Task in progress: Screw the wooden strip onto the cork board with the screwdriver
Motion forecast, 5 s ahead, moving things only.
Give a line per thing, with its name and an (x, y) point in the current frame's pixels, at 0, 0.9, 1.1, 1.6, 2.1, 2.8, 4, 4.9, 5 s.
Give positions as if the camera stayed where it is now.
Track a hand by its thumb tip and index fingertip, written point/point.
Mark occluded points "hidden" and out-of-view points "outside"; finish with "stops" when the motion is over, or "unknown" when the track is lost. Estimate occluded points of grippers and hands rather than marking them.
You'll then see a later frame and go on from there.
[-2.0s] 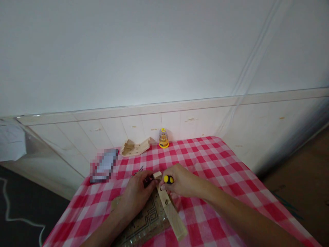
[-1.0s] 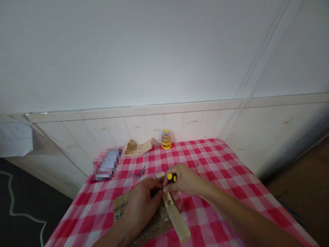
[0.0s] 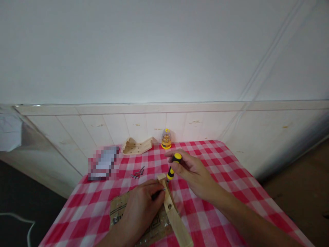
yellow and black screwdriver: (174, 167) (166, 172) stops
right hand: (170, 163)/(164, 156) (165, 173)/(161, 155) (164, 173)/(159, 161) (164, 171)/(162, 160) (166, 174)/(161, 159) (168, 174)/(160, 160) (168, 172)/(166, 159) stops

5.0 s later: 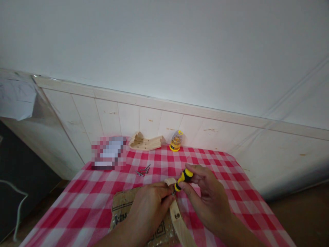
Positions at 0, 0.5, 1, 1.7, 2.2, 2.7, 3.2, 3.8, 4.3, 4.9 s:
right hand: (184, 181)/(185, 167) (182, 179)/(183, 168) (184, 179)/(183, 163) (179, 183)/(186, 172) (184, 182)/(181, 169) (179, 183)/(179, 174) (182, 180)/(182, 165) (188, 185)/(184, 165) (182, 182)/(186, 168) (186, 184)/(182, 166)

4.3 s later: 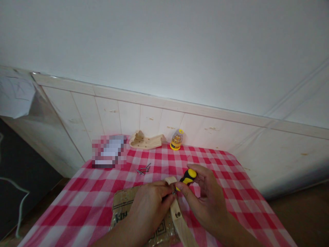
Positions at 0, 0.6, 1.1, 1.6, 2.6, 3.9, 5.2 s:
right hand: (183, 181)/(187, 167) (187, 183)/(183, 165) (183, 181)/(183, 166) (184, 183)/(181, 167) (182, 185)/(181, 168) (183, 186)/(179, 170) (184, 185)/(182, 168)

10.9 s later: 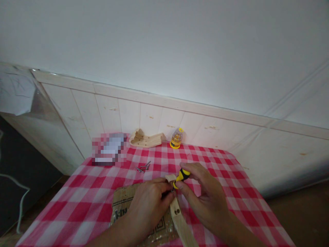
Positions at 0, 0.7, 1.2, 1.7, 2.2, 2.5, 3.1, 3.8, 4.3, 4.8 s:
right hand: (182, 179)/(180, 167) (183, 177)/(185, 166) (181, 182)/(182, 165) (179, 180)/(177, 170) (183, 183)/(177, 170) (180, 180)/(180, 169) (180, 180)/(179, 163) (185, 180)/(182, 161) (182, 179)/(185, 162) (182, 179)/(180, 162)

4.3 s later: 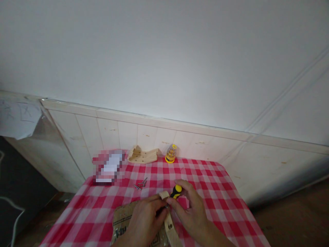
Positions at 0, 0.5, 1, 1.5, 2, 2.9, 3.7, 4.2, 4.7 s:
yellow and black screwdriver: (175, 193) (172, 194) (174, 197) (169, 208) (174, 212) (175, 207) (173, 208) (172, 215) (171, 206)
left hand: (167, 207)/(172, 208) (165, 208)/(169, 208) (165, 210)/(167, 210) (164, 219)/(165, 221) stops
right hand: (173, 197)/(175, 182) (172, 198)/(171, 182) (173, 197)/(173, 178) (169, 208)/(169, 189) (173, 211)/(175, 192) (172, 208)/(178, 190) (172, 210)/(176, 192) (174, 217)/(173, 200) (169, 208)/(173, 191)

